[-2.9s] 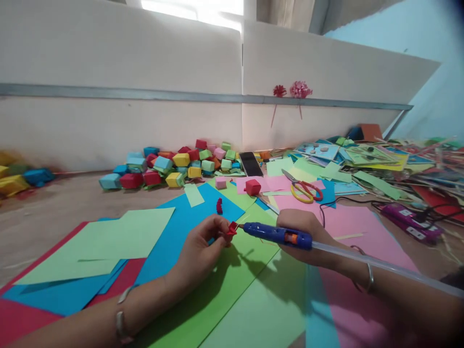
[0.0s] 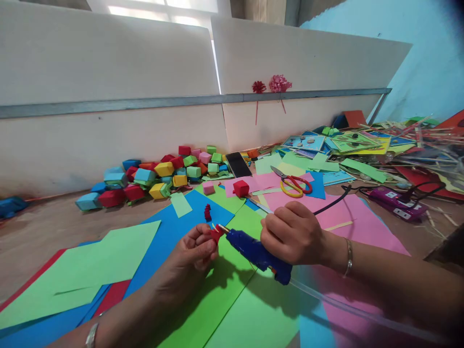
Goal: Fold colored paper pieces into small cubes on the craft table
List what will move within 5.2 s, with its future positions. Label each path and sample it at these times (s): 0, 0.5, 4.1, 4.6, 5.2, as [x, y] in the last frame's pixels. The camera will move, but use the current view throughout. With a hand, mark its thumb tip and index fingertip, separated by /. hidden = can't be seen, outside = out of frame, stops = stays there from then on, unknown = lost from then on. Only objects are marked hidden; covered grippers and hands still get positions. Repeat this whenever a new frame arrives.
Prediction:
blue hot glue gun: [260, 255] [266, 204] hidden [329, 161] [333, 194]
folded red paper strip: [217, 234] [225, 238] [239, 250] [230, 243] [229, 243]
left hand: [217, 242]/[208, 234] [224, 244]/[219, 245] [233, 259]/[239, 269] [230, 252]/[230, 248] [231, 253]/[229, 242]
right hand: [262, 224]/[271, 235] [245, 234]/[252, 221] unknown

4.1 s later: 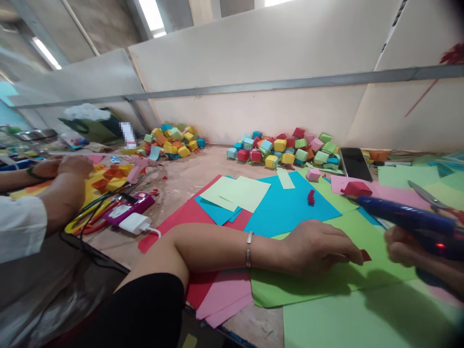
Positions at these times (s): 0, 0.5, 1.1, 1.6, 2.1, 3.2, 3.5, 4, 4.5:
folded red paper strip: [365, 255] [354, 242] [353, 241] [351, 244] [349, 247] [344, 244] [344, 248] [348, 238] [346, 248]
left hand: [353, 258]/[357, 272] [355, 250]/[350, 246] [358, 252]/[348, 239] [353, 252]/[353, 242] [351, 254]/[360, 248] [348, 249]/[348, 249] [348, 252]/[347, 250] [345, 238]/[344, 224] [352, 244]/[348, 245]

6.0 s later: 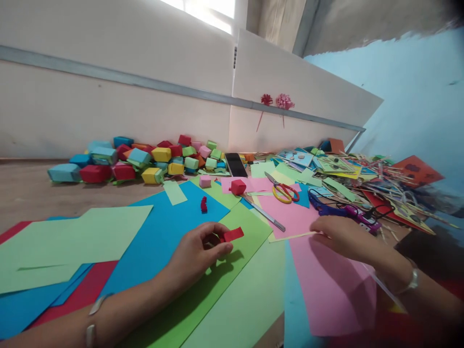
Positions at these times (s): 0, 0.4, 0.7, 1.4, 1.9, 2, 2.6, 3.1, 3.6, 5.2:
blue hot glue gun: [323, 208] [323, 208] [323, 208] [322, 204] [403, 127] [345, 139] [262, 226] [259, 232] [257, 234] [366, 192]
folded red paper strip: [232, 235] [225, 235] [227, 236] [225, 231] [223, 232] [220, 226] stops
left hand: [235, 242]/[229, 238] [235, 242]/[225, 247] [238, 244]/[229, 234] [233, 237]/[228, 228] [230, 234]/[224, 226] [229, 231]/[221, 221] [224, 227]/[219, 219] [223, 228]/[221, 221] [224, 229]/[222, 224] [222, 227]/[214, 225]
right hand: [310, 233]/[312, 239] [323, 183]/[321, 188] [343, 206]/[338, 207] [329, 212]/[323, 205] [366, 132]/[348, 142] [313, 153]/[308, 163] [254, 233]/[266, 240] [259, 238]/[267, 243] [261, 241]/[269, 244] [352, 198]/[358, 197]

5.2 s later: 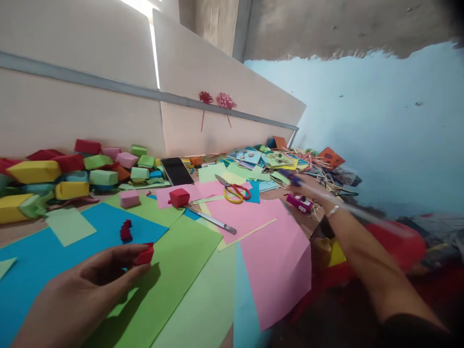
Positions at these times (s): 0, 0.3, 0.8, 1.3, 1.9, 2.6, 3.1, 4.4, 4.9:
blue hot glue gun: [296, 181] [264, 191] stops
folded red paper strip: [144, 255] [137, 250] [142, 251] [139, 250] [138, 249] [133, 252] [126, 255] [136, 242] [145, 259]
pink paper cube: [130, 199] [130, 199] [130, 199] [129, 200] [154, 223] [130, 256] [139, 253] [155, 245] [153, 241]
left hand: [150, 256]/[141, 256] [149, 253]/[144, 248] [148, 254]/[147, 246] [145, 254]/[149, 244] [145, 253]/[145, 242] [139, 256]/[144, 243] [142, 255]/[145, 245] [137, 261]/[133, 236] [137, 263]/[139, 238]
right hand: [289, 187]/[293, 185] [272, 198]/[265, 192] [174, 181]/[178, 184] [109, 201]/[115, 193] [159, 240]/[157, 217] [143, 260]/[137, 266] [140, 263]/[134, 264] [156, 247]/[159, 257] [156, 244]/[155, 249]

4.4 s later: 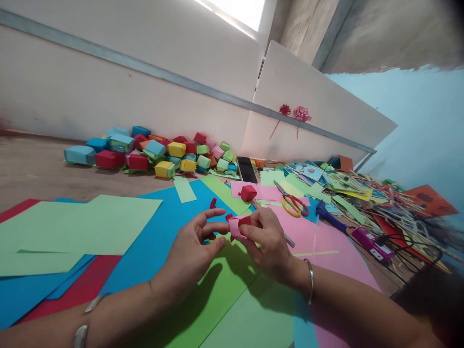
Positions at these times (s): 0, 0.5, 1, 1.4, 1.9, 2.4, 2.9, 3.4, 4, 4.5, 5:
blue hot glue gun: [326, 215] [326, 215] [326, 215] [326, 215] [325, 213] [327, 206] [304, 203] [288, 238] [286, 241] stops
folded red paper strip: [229, 219] [235, 237] [239, 257] stops
small folded red paper piece: [213, 203] [213, 203] [213, 203] [213, 203] [212, 204] [229, 213] [227, 226] [229, 221] [232, 224] stops
pink paper cube: [239, 227] [241, 224] [247, 244] stops
left hand: [234, 236]/[224, 213] [226, 237]/[225, 216] [219, 223]/[219, 210] [214, 213]/[215, 207] [216, 209]/[217, 200] [232, 220]/[229, 211] [230, 225]/[224, 229] [234, 227]/[226, 231] [236, 229]/[231, 231] [233, 228]/[231, 230] [232, 227]/[231, 232]
right hand: [242, 230]/[239, 239] [243, 228]/[239, 231] [249, 221]/[241, 221] [292, 189]/[283, 190] [329, 217]/[330, 212] [326, 215]/[331, 213] [305, 222]/[285, 216] [268, 254]/[286, 251] [266, 254]/[286, 253] [266, 256]/[284, 256] [266, 255]/[283, 257]

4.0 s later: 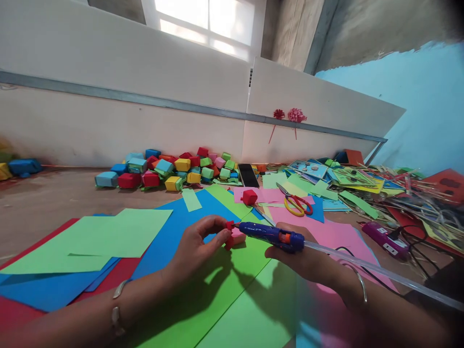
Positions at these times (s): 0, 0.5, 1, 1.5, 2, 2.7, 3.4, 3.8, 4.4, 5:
blue hot glue gun: [276, 236] [274, 238] [274, 238] [301, 211] [342, 205] [346, 212] stops
small folded red paper piece: [230, 225] [231, 227] [231, 228] [231, 227] [234, 241] [228, 224] [238, 216] [242, 213] [229, 214] [225, 215]
red paper cube: [249, 197] [249, 197] [249, 197] [249, 197] [249, 197] [249, 197] [249, 197] [230, 203] [216, 207] [217, 213]
left hand: [232, 230]/[230, 232] [230, 229]/[229, 231] [229, 228]/[230, 233] [235, 229]/[230, 234] [237, 243]/[234, 242] [233, 223]/[223, 228] [209, 203]/[204, 197] [224, 216]/[212, 199] [225, 217]/[216, 201] [224, 218]/[220, 202]
right hand: [261, 250]/[282, 249] [262, 252]/[279, 252] [262, 252]/[279, 253] [288, 216]/[295, 218] [350, 217]/[347, 208] [219, 237]/[222, 230] unknown

